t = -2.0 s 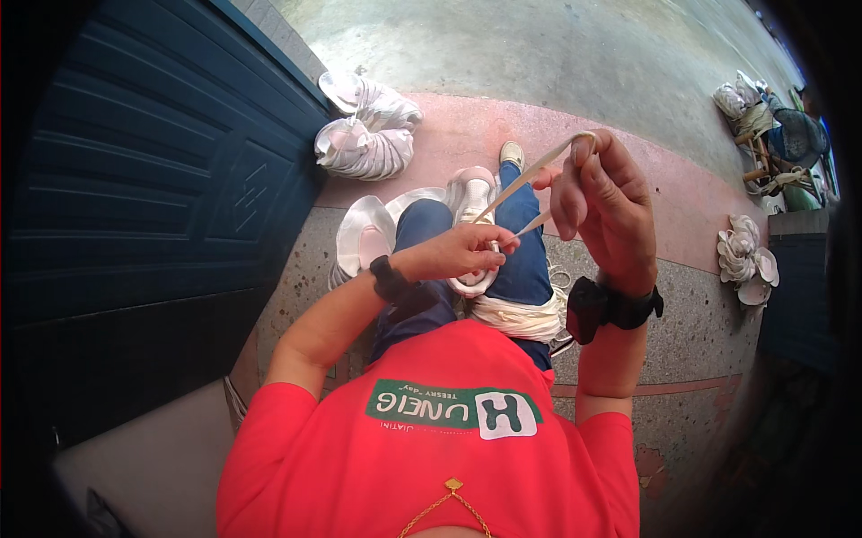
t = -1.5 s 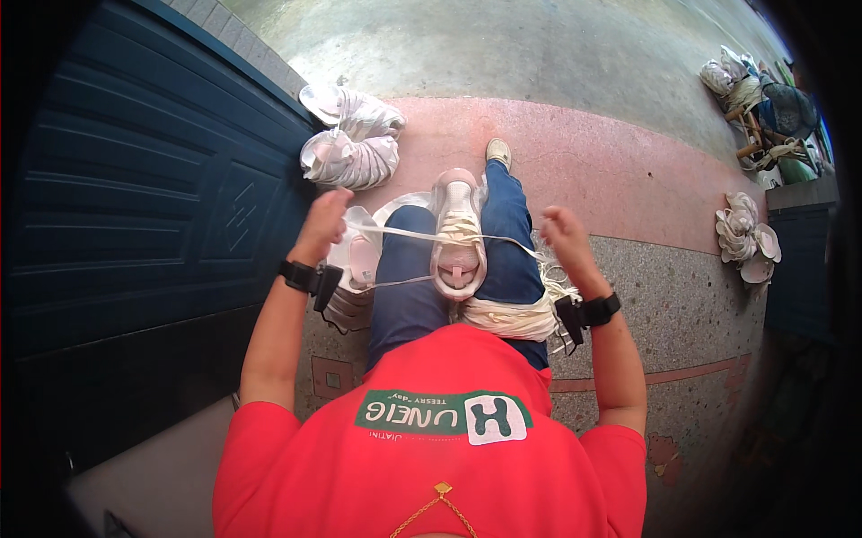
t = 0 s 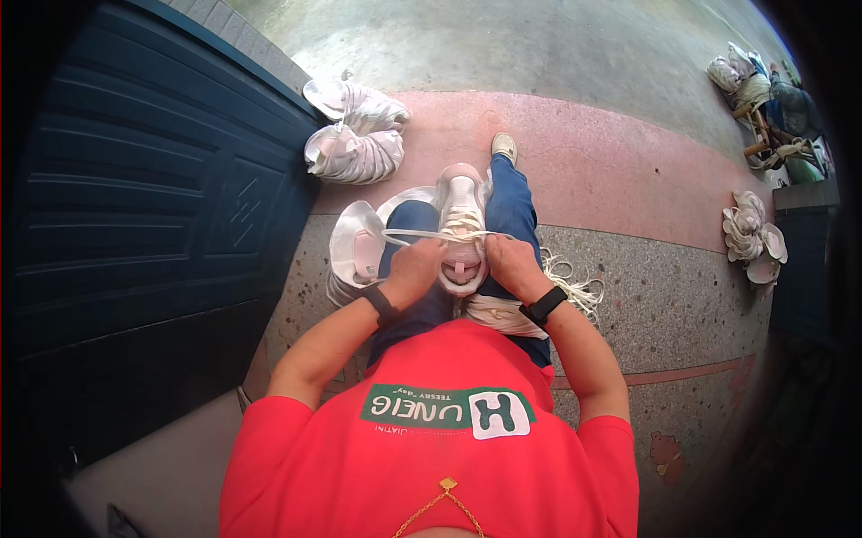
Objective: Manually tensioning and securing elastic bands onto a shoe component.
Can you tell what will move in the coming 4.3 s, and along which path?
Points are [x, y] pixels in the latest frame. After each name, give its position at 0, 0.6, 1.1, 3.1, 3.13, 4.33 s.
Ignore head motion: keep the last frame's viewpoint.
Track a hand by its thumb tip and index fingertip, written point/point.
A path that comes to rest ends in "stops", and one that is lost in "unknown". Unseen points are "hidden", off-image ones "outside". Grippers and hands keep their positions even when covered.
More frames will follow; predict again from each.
white and pink shoe upper: [461, 231] [460, 229] [453, 232] [436, 220] [436, 220] hidden
white and pink shoe upper: [358, 245] [358, 245] [358, 245] [386, 202] [389, 201] [458, 244]
left hand: [446, 256]/[437, 252] [433, 256]/[435, 248] [450, 238]/[450, 235] [345, 234]/[355, 241] [353, 237]/[362, 244] [439, 269]/[428, 264]
right hand: [491, 254]/[492, 250] [497, 249]/[499, 248] [480, 236]/[480, 235] [350, 249]/[346, 247] [354, 248]/[349, 245] [486, 276]/[500, 254]

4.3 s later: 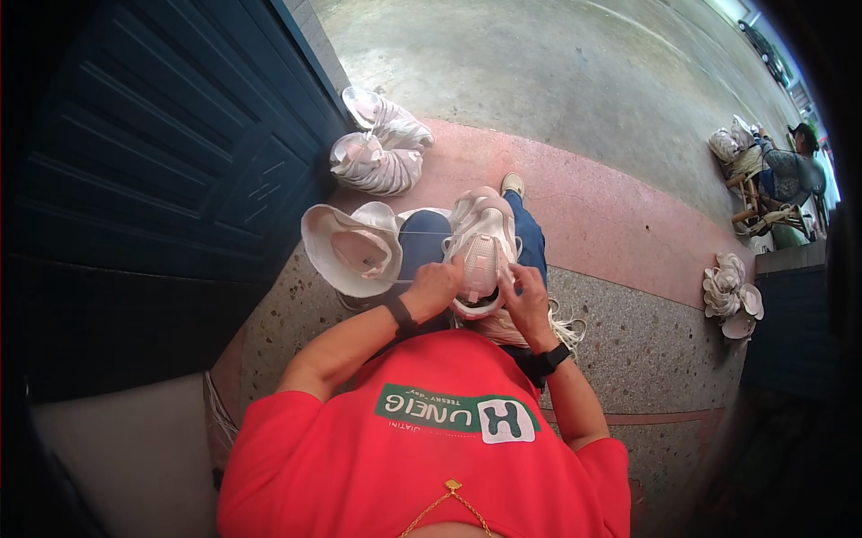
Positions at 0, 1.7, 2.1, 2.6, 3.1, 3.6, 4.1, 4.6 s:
white and pink shoe upper: [353, 249] [370, 227] [402, 201] [384, 208] [371, 224] stops
cream flat shoelace: hidden hidden hidden hidden hidden [507, 312] [508, 300] [491, 277]
left hand: [464, 273]/[454, 267] [348, 230]/[341, 227] [371, 190]/[361, 191] [356, 211]/[348, 213] [390, 257]/[377, 266] [496, 312]/[494, 309] [507, 304]/[503, 305] [486, 278]/[486, 291]
right hand: [504, 285]/[518, 268] [473, 234]/[471, 231] [494, 201]/[497, 203] [484, 205]/[487, 208] [546, 276]/[545, 274] [516, 318]/[518, 316] [510, 305]/[514, 304] [495, 285]/[497, 290]

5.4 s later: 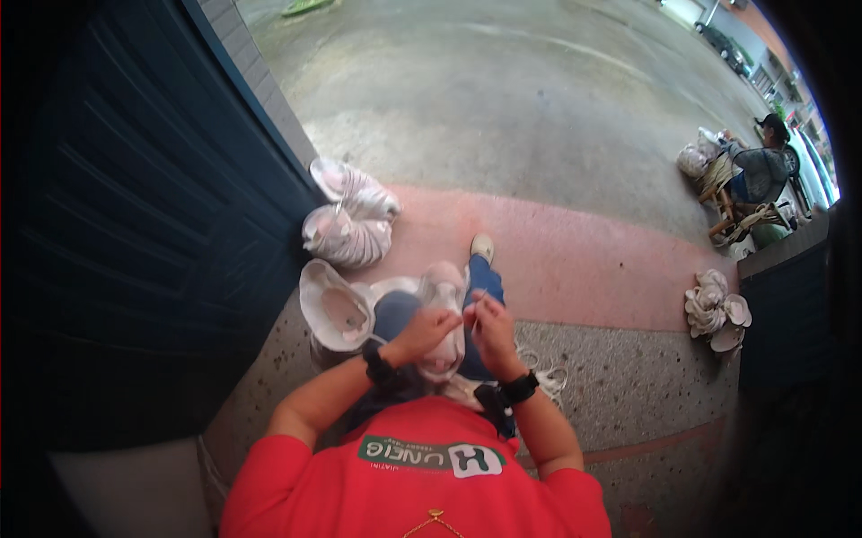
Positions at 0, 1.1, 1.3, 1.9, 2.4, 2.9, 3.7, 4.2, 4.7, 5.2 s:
cream flat shoelace: [466, 313] [454, 308] [454, 308] [447, 307] [450, 295] [445, 309] [439, 310] [447, 310] stops
left hand: [455, 323]/[451, 323] [449, 309]/[443, 307] [449, 309]/[443, 308] [439, 309]/[437, 304] [444, 308]/[449, 293] [384, 288]/[385, 285] [307, 267]/[309, 252] [425, 309]/[422, 315] [428, 313]/[428, 312] [431, 311]/[428, 310]
right hand: [478, 304]/[471, 298] [461, 314]/[464, 312] [460, 314]/[464, 312] [458, 307]/[458, 307] [454, 305]/[451, 297] [492, 335]/[493, 329] [620, 318]/[614, 311] [479, 333]/[477, 328] [470, 316]/[470, 314] [466, 313]/[466, 314]

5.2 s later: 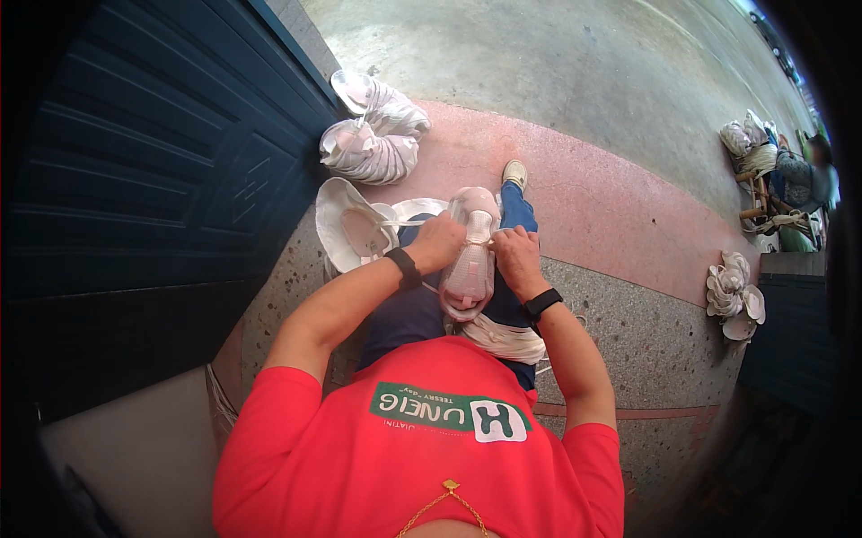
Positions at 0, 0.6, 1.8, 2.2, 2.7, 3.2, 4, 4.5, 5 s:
cream flat shoelace: [477, 243] [478, 245] [510, 228] [505, 222] [608, 280] [465, 240] [494, 249] [477, 249] [474, 250]
left hand: [456, 241]/[453, 240] [462, 250]/[453, 249] [499, 234]/[497, 220] [496, 220]/[493, 199] [490, 222]/[491, 212] [459, 255]/[458, 245] [510, 320]/[516, 313] [480, 260]/[481, 259] [476, 270]/[477, 270]
right hand: [495, 247]/[495, 249] [495, 258]/[501, 254] [485, 262]/[482, 252] [486, 250]/[483, 246] [820, 314]/[815, 332] [464, 253]/[473, 251] [536, 268]/[523, 272] [489, 253]/[479, 245] [484, 262]/[474, 255]

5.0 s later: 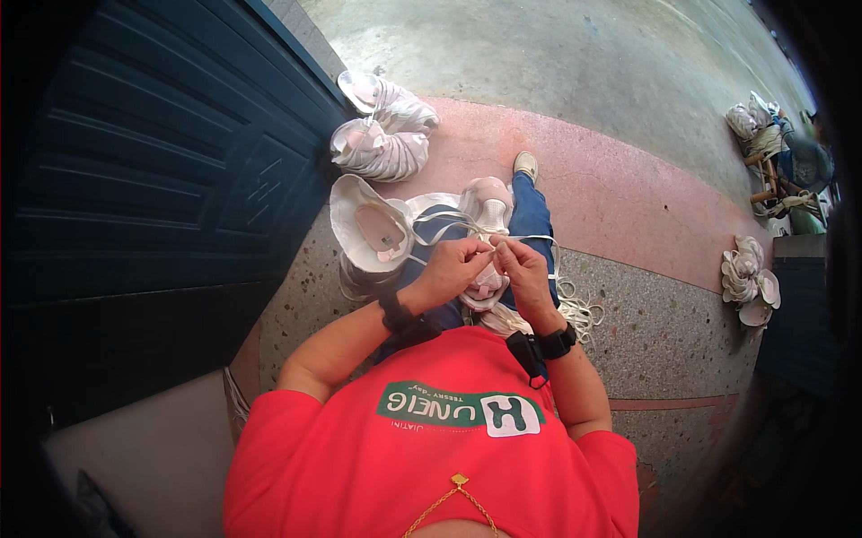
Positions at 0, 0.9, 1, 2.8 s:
cream flat shoelace: [488, 238] hidden hidden [698, 224]
left hand: [491, 257]/[492, 258] [485, 215]/[493, 211] [498, 209]/[507, 198] [498, 221]/[496, 221]

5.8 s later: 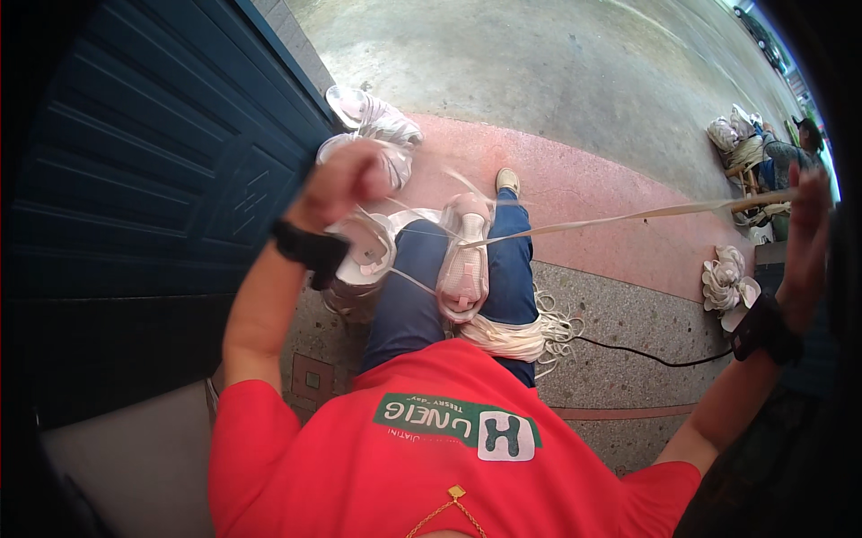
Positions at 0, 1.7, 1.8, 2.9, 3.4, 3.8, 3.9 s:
cream flat shoelace: [545, 230] [471, 247] [471, 247] [481, 243] [475, 247] stops
left hand: [374, 156]/[371, 172] [452, 254]/[444, 251] [452, 255]/[445, 250] [476, 242]/[474, 230] [481, 245]/[484, 233] [445, 252]/[444, 251] [438, 251]/[437, 251]

